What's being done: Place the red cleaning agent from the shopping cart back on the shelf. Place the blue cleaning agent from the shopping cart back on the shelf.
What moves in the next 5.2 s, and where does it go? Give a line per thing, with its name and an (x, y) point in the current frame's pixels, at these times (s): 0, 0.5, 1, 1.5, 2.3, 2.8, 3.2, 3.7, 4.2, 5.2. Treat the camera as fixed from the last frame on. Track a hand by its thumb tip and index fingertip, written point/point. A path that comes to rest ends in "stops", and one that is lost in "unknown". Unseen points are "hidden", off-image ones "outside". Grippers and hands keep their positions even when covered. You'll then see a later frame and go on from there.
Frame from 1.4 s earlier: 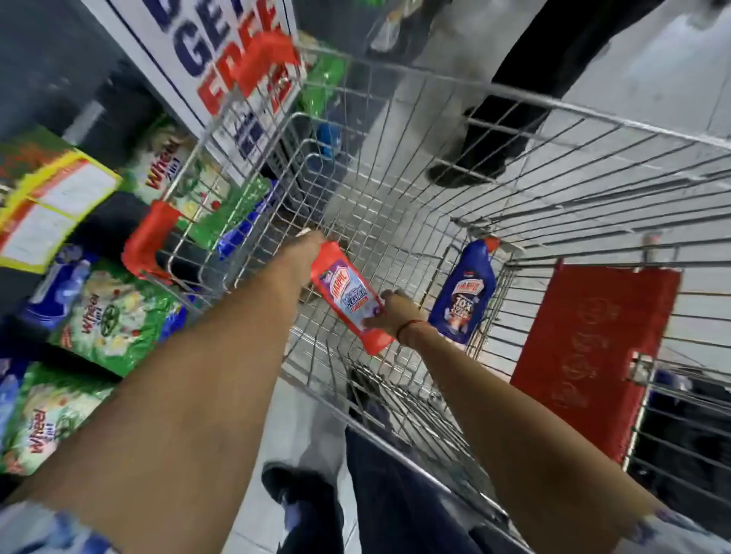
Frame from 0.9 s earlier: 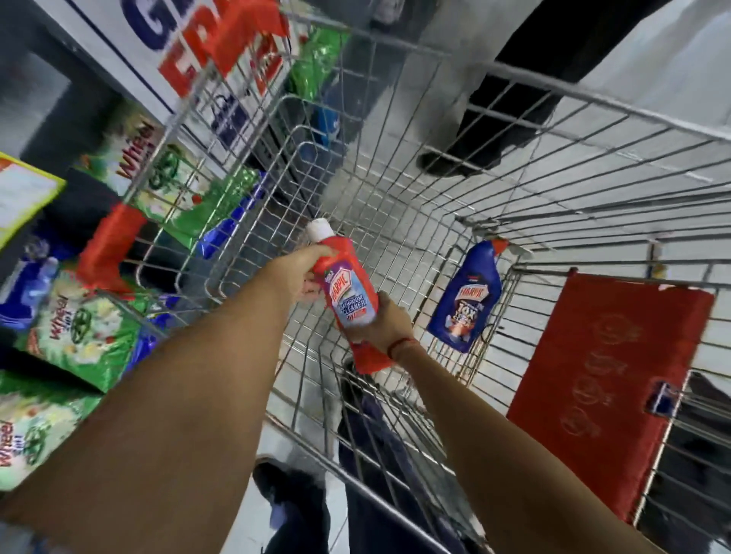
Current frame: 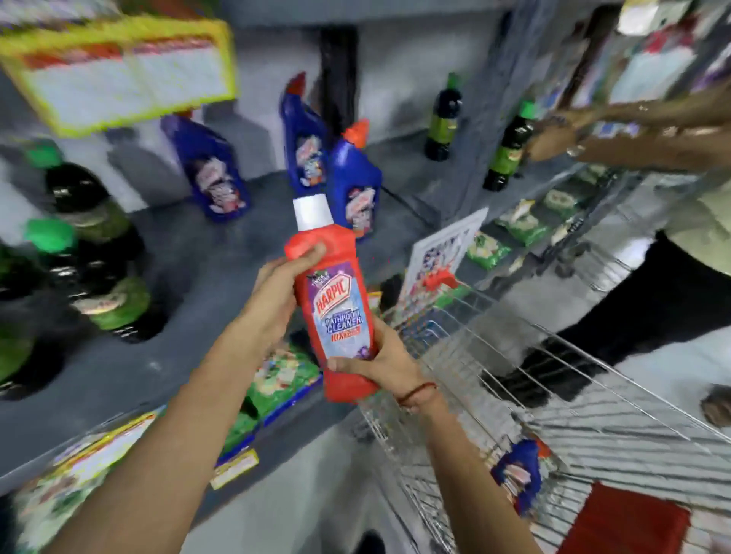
red Harpic bottle with white cap: (335, 306) outside outside outside hidden hidden hidden hidden hidden outside
blue Harpic bottle with orange cap: (520, 473) (520, 473) (520, 473) (520, 473) (520, 473) (520, 473) (521, 469) (510, 437) (459, 364) (250, 219)
left hand: (331, 252)/(335, 256) outside outside outside (427, 365)/(425, 360) (472, 464)/(466, 461) (496, 462)/(492, 470) (502, 414)/(503, 427) (464, 325)/(463, 333) (251, 207)/(239, 191)
right hand: (336, 372)/(341, 332) outside outside outside (460, 387)/(463, 384) (498, 494)/(511, 501) (489, 473)/(500, 489) (487, 461)/(500, 461) (445, 407)/(454, 389) (252, 275)/(268, 222)

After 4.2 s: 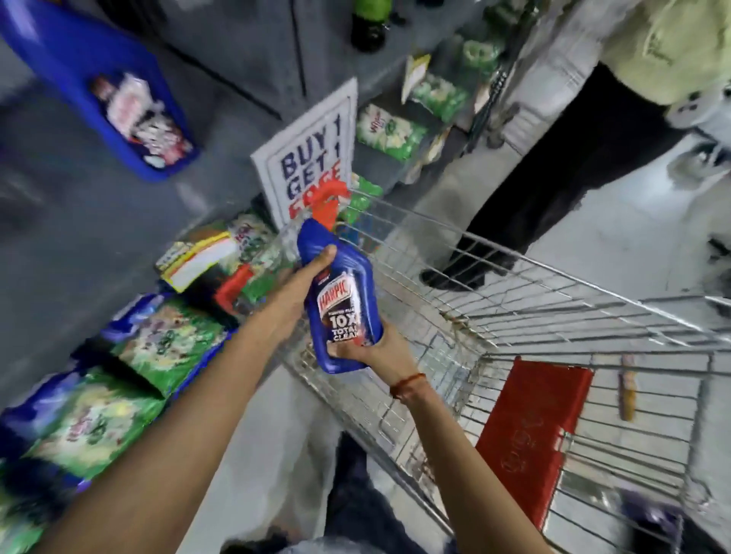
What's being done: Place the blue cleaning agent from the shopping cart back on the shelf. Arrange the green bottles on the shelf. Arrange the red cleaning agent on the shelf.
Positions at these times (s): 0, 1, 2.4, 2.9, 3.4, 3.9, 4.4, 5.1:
blue Harpic bottle with orange cap: (340, 299) outside outside outside (18, 178) stops
blue Harpic bottle with orange cap: (112, 91) (112, 91) (107, 83) (101, 84) (90, 91) (90, 91) (90, 91) hidden
left hand: (335, 252)/(344, 258) outside (63, 260)/(28, 241) (61, 261)/(24, 241) outside outside outside outside
right hand: (331, 352)/(344, 326) outside (120, 172)/(175, 116) (120, 179)/(177, 120) outside outside outside outside

